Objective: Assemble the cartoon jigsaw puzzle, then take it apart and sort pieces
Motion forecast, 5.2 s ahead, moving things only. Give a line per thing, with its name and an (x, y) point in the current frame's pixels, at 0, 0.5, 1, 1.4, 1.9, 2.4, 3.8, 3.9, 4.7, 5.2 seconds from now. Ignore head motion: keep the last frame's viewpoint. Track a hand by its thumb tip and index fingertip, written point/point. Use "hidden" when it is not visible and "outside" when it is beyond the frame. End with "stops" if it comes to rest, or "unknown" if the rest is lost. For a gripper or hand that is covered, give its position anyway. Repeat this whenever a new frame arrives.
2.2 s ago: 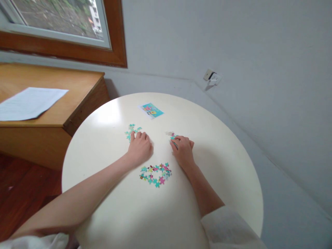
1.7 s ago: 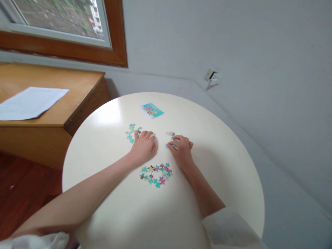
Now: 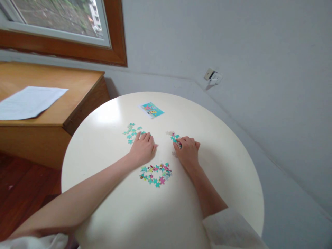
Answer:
pink and dark puzzle piece: (173, 133) (173, 133) (173, 133) (173, 133) (173, 133) (173, 133) hidden hidden (158, 151) (153, 162)
turquoise puzzle piece: hidden hidden (174, 141) (164, 148) hidden hidden hidden hidden hidden hidden
turquoise puzzle piece: hidden hidden hidden (173, 138) (172, 138) (165, 141) hidden hidden hidden hidden
left hand: (156, 144)/(152, 141) (155, 143)/(150, 135) (155, 142)/(153, 136) (156, 145)/(160, 147) (156, 148)/(158, 145) (157, 145)/(159, 141) (156, 149)/(161, 147) (154, 147)/(158, 145) (152, 145)/(155, 143) (155, 144)/(154, 144)
right hand: (176, 142)/(175, 142) (176, 142)/(175, 143) (175, 141)/(173, 142) (167, 146)/(166, 148) (175, 141)/(172, 138) (167, 145)/(163, 143) (174, 140)/(171, 137) (174, 139)/(171, 137) (158, 154)/(159, 156) (179, 139)/(177, 141)

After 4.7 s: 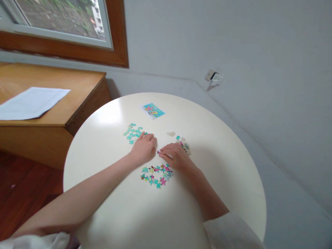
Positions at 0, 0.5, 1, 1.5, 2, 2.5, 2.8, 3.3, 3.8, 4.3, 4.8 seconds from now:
pink and dark puzzle piece: (159, 152) (154, 163) stops
bright pink puzzle piece: hidden hidden (182, 144) (180, 144) (173, 145) (161, 159) (161, 162) stops
pale green puzzle piece: hidden hidden hidden hidden hidden hidden hidden hidden (183, 144) (170, 149) (170, 149)
left hand: (153, 146)/(156, 144) (156, 144)/(155, 145) (154, 143)/(154, 142) (153, 143)/(154, 141) (153, 143)/(154, 143) (153, 143)/(154, 142) (154, 143)/(157, 141) (155, 141)/(157, 141) (155, 141)/(157, 141) (156, 142)/(160, 142) (158, 147)/(166, 147)
right hand: (159, 155)/(159, 156) (180, 140)/(178, 142) (181, 143)/(181, 143) (181, 146)/(180, 143) (173, 146)/(171, 146) (160, 159)/(161, 160) (178, 145)/(176, 147) (178, 149)/(179, 149) (182, 143)/(180, 146) (172, 147)/(168, 144) (174, 144)/(171, 143)

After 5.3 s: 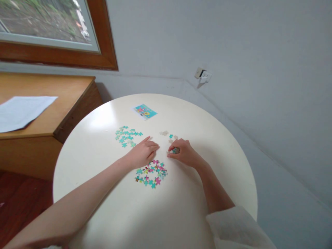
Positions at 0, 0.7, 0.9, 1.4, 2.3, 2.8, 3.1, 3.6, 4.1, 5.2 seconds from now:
yellow and black puzzle piece: (169, 152) (162, 152) (163, 152) (163, 152) (162, 161) stops
teal green puzzle piece: hidden hidden hidden hidden hidden hidden (174, 146) (161, 149) (156, 141) hidden
left hand: (154, 152)/(161, 152) (146, 144)/(143, 140) (145, 144)/(143, 139) (146, 144)/(145, 140) (152, 160)/(164, 165) (154, 154)/(163, 157) (153, 153)/(162, 156) (152, 152)/(161, 153) (151, 152)/(159, 149) (145, 147)/(148, 142)
right hand: (168, 155)/(169, 153) (163, 150)/(161, 152) (162, 150)/(161, 150) (163, 149)/(162, 151) (174, 150)/(173, 147) (174, 147)/(175, 146) (175, 146)/(175, 148) (164, 149)/(162, 150) (172, 143)/(171, 141) (169, 144)/(166, 142)

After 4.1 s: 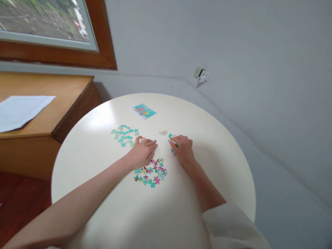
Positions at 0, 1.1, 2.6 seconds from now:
yellow-green patterned puzzle piece: (170, 141) (165, 144) (162, 165)
turquoise and white puzzle piece: (170, 136) (170, 136) (162, 138)
left hand: (150, 152)/(158, 149) (144, 146)/(147, 141) (151, 150)/(161, 147)
right hand: (172, 142)/(170, 140) (168, 143)/(165, 142) (167, 145)/(160, 139)

